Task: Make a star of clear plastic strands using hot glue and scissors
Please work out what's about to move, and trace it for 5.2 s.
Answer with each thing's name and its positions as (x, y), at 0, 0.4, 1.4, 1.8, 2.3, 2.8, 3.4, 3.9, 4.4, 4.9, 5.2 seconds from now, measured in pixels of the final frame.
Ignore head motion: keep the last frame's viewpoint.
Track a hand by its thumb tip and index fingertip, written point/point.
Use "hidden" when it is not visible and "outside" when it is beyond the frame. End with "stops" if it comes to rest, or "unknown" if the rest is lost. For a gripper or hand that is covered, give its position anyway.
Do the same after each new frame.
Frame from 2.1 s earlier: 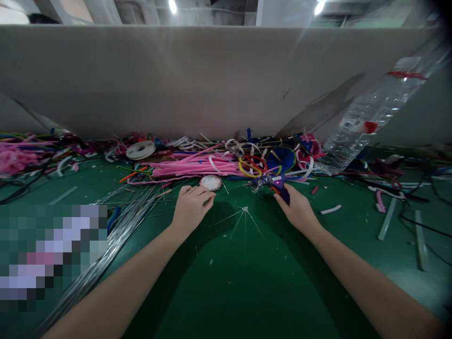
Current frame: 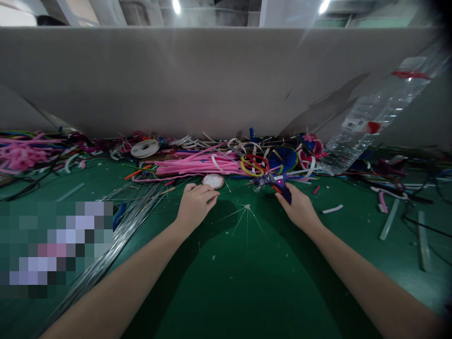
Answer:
thin clear plastic strand: (228, 191) (228, 191) (229, 191) (229, 191) (229, 191) (229, 192) (230, 191) (229, 191) (225, 187) (233, 195) (236, 197)
left hand: (216, 195)/(220, 196) (216, 195)/(220, 196) (216, 195)/(219, 196) (215, 196)/(220, 196) (216, 196)/(220, 196) (216, 196)/(221, 197) (216, 196)/(221, 197) (215, 196)/(219, 197) (214, 194)/(217, 193) (223, 195)/(225, 195) (227, 194)/(229, 195)

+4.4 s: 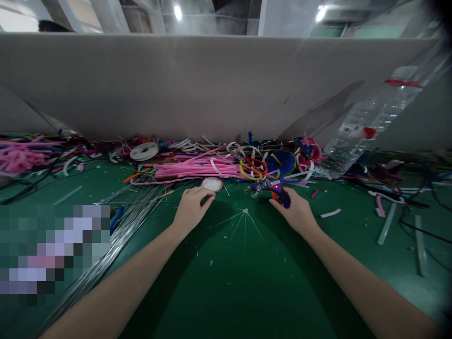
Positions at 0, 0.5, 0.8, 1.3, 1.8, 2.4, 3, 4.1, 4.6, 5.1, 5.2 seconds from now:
thin clear plastic strand: (224, 191) (232, 199) (234, 201) (236, 202) (237, 204) stops
left hand: (213, 198)/(216, 197) (222, 199)/(224, 199) (225, 198)/(228, 199) (228, 200)/(231, 201) (230, 202)/(233, 203) (231, 204)/(234, 206) (231, 205)/(234, 206) (231, 202)/(236, 201) (229, 193)/(236, 199) (232, 197)/(239, 202) (232, 197)/(239, 202)

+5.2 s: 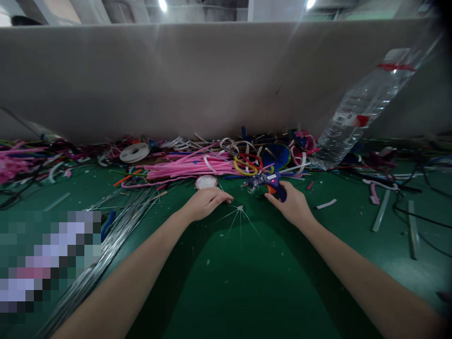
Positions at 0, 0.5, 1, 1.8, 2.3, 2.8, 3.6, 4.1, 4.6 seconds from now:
left hand: (226, 195)/(234, 199) (226, 196)/(234, 200) (226, 195)/(234, 199) (230, 188)/(235, 195) (233, 193)/(238, 198) (236, 203)/(240, 204) (236, 207)/(240, 203) (234, 212)/(239, 203) (235, 212)/(239, 204)

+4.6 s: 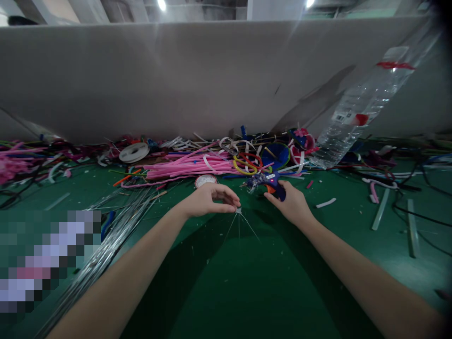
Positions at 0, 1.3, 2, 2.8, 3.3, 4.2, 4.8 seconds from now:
left hand: (235, 212)/(239, 203) (234, 200)/(240, 201) (226, 185)/(232, 195) (200, 181)/(201, 181) (213, 191)/(220, 190) (218, 176)/(224, 172) (222, 187)/(221, 177)

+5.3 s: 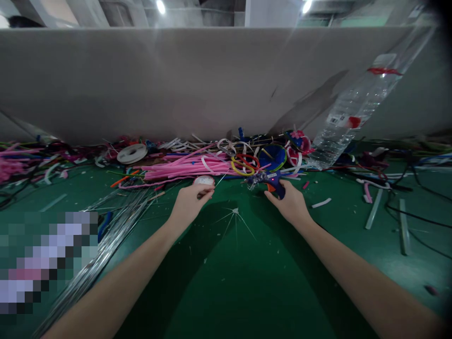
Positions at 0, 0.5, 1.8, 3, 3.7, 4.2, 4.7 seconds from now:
thin clear plastic strand: (219, 182) (224, 193) (227, 193) (226, 196) (226, 195) (226, 195) (222, 184)
left hand: (213, 193)/(217, 189) (212, 202)/(218, 201) (213, 203)/(219, 202) (213, 203)/(218, 204) (213, 203)/(218, 204) (213, 203)/(218, 204) (210, 197)/(214, 196)

